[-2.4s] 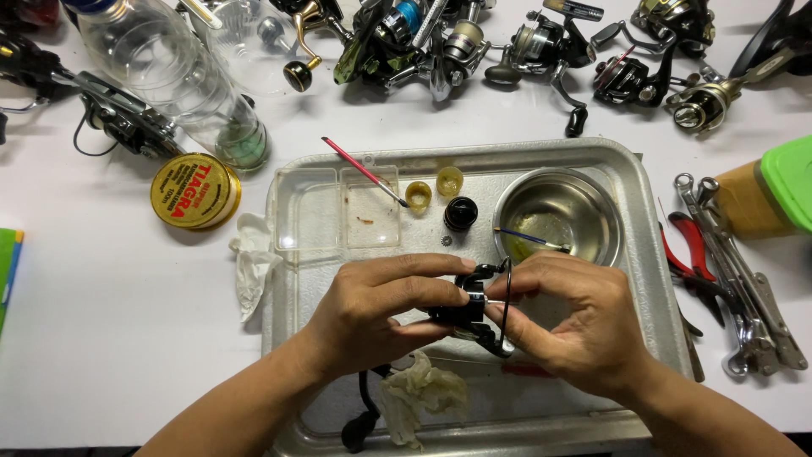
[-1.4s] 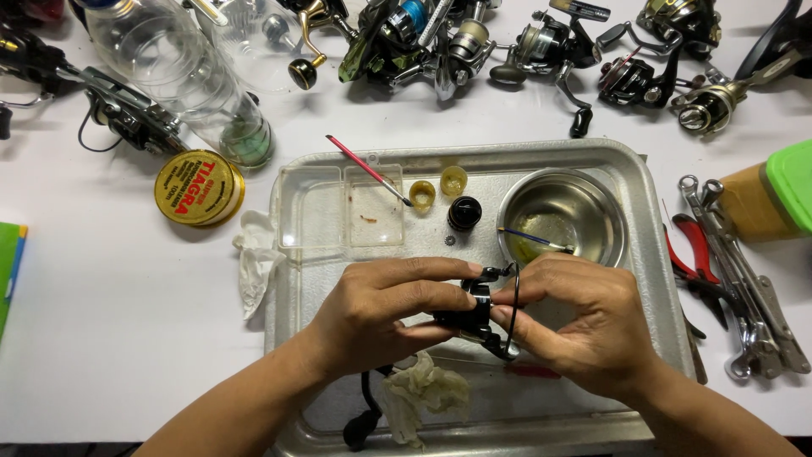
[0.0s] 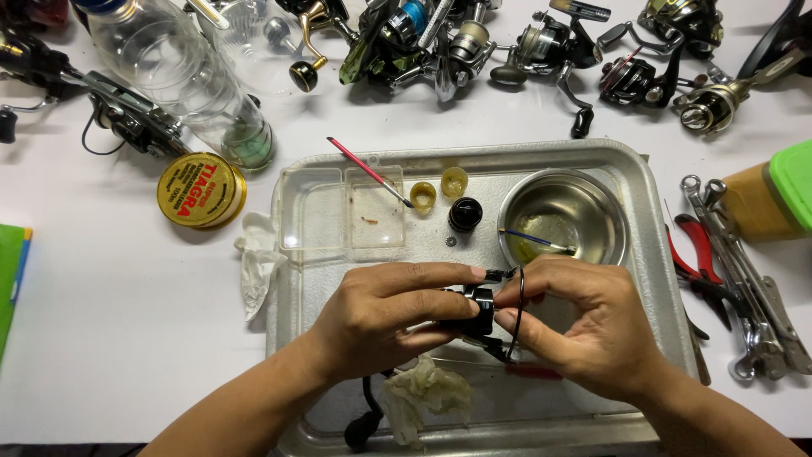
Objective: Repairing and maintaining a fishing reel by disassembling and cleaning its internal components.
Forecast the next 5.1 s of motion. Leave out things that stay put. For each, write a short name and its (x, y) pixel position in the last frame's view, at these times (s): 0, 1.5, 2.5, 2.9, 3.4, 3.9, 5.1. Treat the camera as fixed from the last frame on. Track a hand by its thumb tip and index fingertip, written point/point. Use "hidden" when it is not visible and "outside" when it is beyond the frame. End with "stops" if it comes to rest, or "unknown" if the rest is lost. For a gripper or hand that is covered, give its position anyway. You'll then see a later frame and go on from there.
right hand: (499, 312)/(500, 307) (502, 317)/(509, 315) (498, 307)/(503, 301) (502, 314)/(507, 304) (517, 312)/(514, 300) (520, 311)/(530, 295) (499, 311)/(534, 294)

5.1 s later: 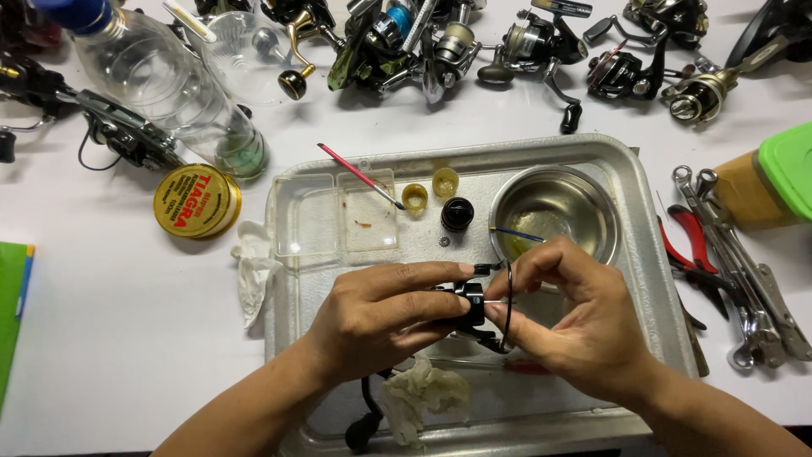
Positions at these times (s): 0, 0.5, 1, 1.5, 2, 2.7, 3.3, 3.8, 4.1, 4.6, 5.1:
black spinning reel body: (469, 306) (468, 306) (478, 303) (467, 301) (437, 275) (435, 278) (436, 289) (435, 290) (437, 294) (435, 296) (437, 341)
silver offset ring wrench: (723, 259) (723, 259) (723, 259) (723, 259) (707, 258) (776, 234) (523, 342) (511, 351) (511, 351) (516, 344) (540, 353)
left hand: (460, 323)/(463, 303) (458, 324)/(463, 305) (462, 326)/(465, 305) (462, 322)/(457, 292) (438, 302)/(421, 252) (433, 305)/(418, 252) (431, 316)/(418, 268) (428, 325)/(413, 280) (432, 324)/(407, 292) (436, 324)/(411, 293) (425, 344)/(460, 305)
right hand: (488, 309)/(522, 291) (489, 304)/(517, 285) (494, 303)/(527, 292) (523, 312)/(536, 296) (695, 243)/(697, 224) (777, 241)/(766, 230) (525, 342)/(514, 340) (510, 349)/(506, 349) (510, 344)/(506, 347) (514, 347)/(507, 344) (540, 355)/(518, 346)

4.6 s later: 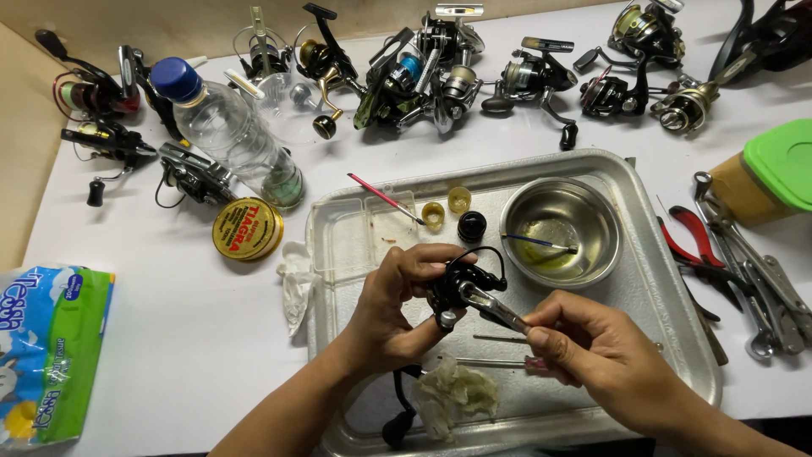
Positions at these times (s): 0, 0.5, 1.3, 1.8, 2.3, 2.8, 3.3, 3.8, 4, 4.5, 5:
black spinning reel body: (457, 284) (461, 322) (459, 301) (455, 289) (464, 293) (461, 296) (449, 316) (456, 350) (456, 328) (451, 296) (449, 298)
silver offset ring wrench: (535, 335) (556, 337) (581, 307) (546, 333) (540, 342) (524, 361) (539, 347) (560, 328) (564, 324) (538, 342) (522, 361)
left hand: (460, 310)/(437, 280) (451, 323)/(479, 292) (448, 299)/(463, 272) (465, 311)/(453, 275) (472, 313)/(447, 299) (469, 319)/(443, 308) (444, 330)/(451, 291) (463, 341)/(477, 328) (450, 315)/(472, 300) (456, 311)/(459, 278) (448, 311)/(452, 281)
right hand: (533, 337)/(527, 337) (554, 336)/(535, 331) (585, 314)/(570, 305) (546, 332)/(537, 327) (535, 340)/(533, 334) (521, 351)/(528, 358) (537, 351)/(532, 349) (554, 341)/(541, 335) (567, 330)/(554, 321) (544, 342)/(536, 336) (522, 354)/(522, 351)

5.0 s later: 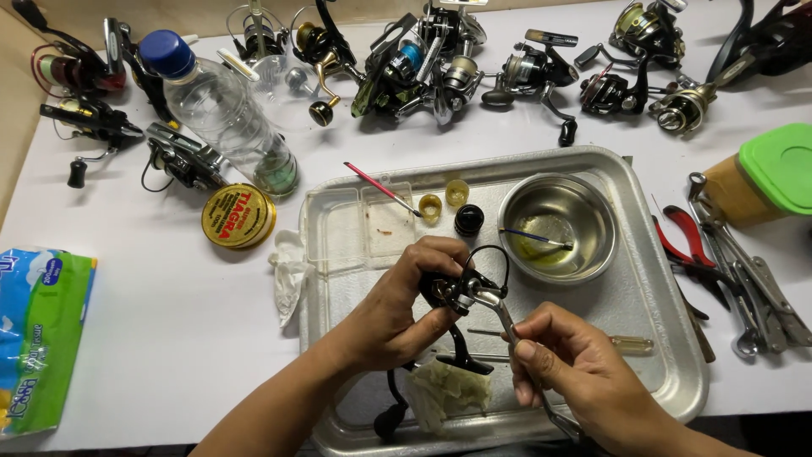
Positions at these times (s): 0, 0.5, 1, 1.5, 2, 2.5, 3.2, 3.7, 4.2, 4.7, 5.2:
black spinning reel body: (452, 291) (452, 304) (462, 329) (462, 275) (465, 279) (463, 269) (468, 273) (472, 274) (475, 279) (472, 269) (475, 270)
silver offset ring wrench: (523, 355) (542, 339) (556, 342) (667, 276) (710, 269) (702, 258) (708, 254) stops
left hand: (450, 304)/(456, 274) (450, 318)/(461, 287) (451, 342)/(471, 311) (452, 285)/(458, 258) (457, 296)/(460, 258) (453, 285)/(455, 248) (469, 300)/(468, 254) (458, 300)/(476, 271) (462, 307)/(461, 281) (463, 298)/(455, 275) (467, 301)/(462, 268)
right hand: (521, 348)/(520, 346) (540, 345)/(528, 338) (547, 346)/(532, 345) (656, 289)/(643, 271) (697, 251)/(699, 237) (692, 241)/(696, 227) (498, 288)/(499, 261) (507, 286)/(511, 258) (509, 276)/(512, 254) (511, 288)/(518, 257) (529, 308)/(522, 301)

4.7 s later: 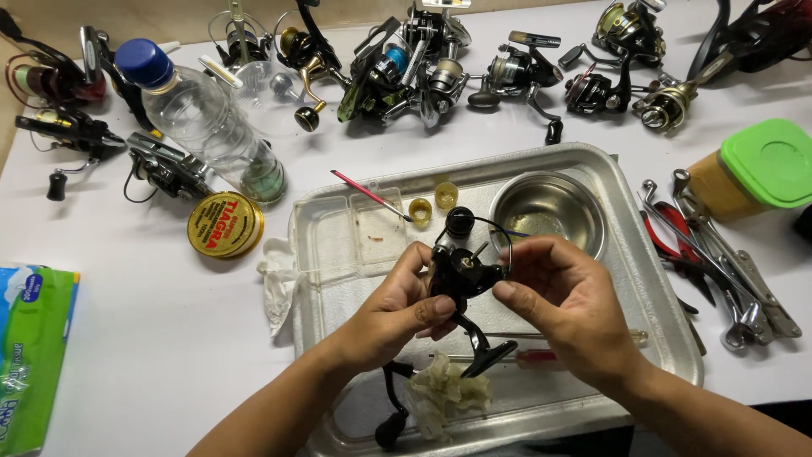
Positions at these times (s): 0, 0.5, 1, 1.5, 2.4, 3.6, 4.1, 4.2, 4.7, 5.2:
black spinning reel body: (459, 274) (463, 275) (462, 282) (460, 286) (445, 276) (448, 290) stops
silver offset ring wrench: (694, 251) (694, 251) (694, 255) (691, 249) (542, 369) (510, 379) stops
left hand: (451, 304)/(443, 281) (455, 307)/(450, 273) (460, 317)/(469, 259) (426, 300)/(467, 266) (444, 304)/(435, 254) (447, 314)/(427, 280) (431, 316)/(432, 277) (426, 316)/(433, 277) (422, 314)/(431, 277) (417, 314)/(432, 275)
right hand: (498, 292)/(505, 260) (517, 313)/(509, 305) (685, 239)/(686, 227) (670, 228)/(691, 224) (543, 352)/(521, 360) (507, 358)/(489, 355) (508, 355)/(490, 355) (504, 358)/(486, 358) (499, 357)/(484, 360) (501, 351)/(486, 358)

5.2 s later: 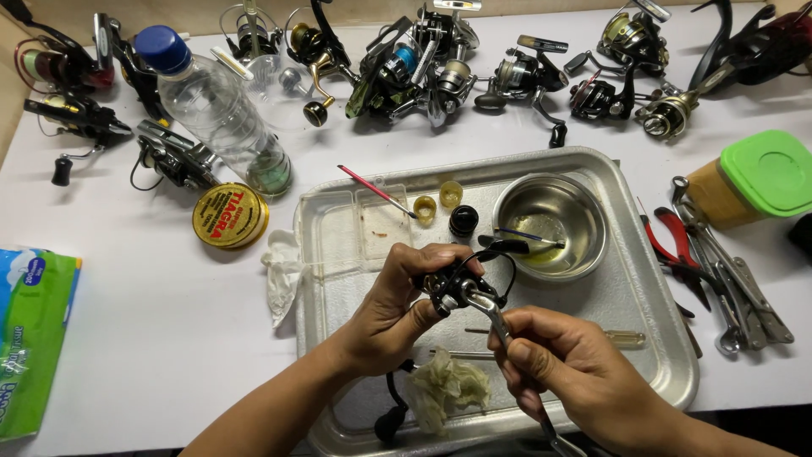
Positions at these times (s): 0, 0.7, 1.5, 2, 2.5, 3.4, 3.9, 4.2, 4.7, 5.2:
black spinning reel body: (458, 284) (458, 282) (436, 268) (426, 242) (405, 281) (385, 216) (392, 221) (412, 232) (436, 240) (459, 242)
silver offset ring wrench: (521, 373) (521, 360) (481, 371) (559, 353) (671, 279) (641, 273) (614, 271) (614, 271) hidden hidden
left hand: (432, 305)/(447, 268) (451, 302)/(446, 282) (440, 288)/(430, 286) (414, 264)/(411, 235) (383, 225)/(407, 236) (356, 204)/(375, 190) (358, 209)/(398, 202) (377, 219)/(419, 214) (413, 249)/(418, 206) (396, 373)/(390, 359)
right hand: (509, 346)/(493, 354) (509, 337)/(488, 340) (480, 336)/(460, 341) (559, 327)/(542, 333) (675, 262)/(667, 248) (664, 243)/(661, 230) (664, 246)/(664, 216) (571, 294)/(557, 228) (505, 273)/(498, 270) (529, 270)/(521, 266)

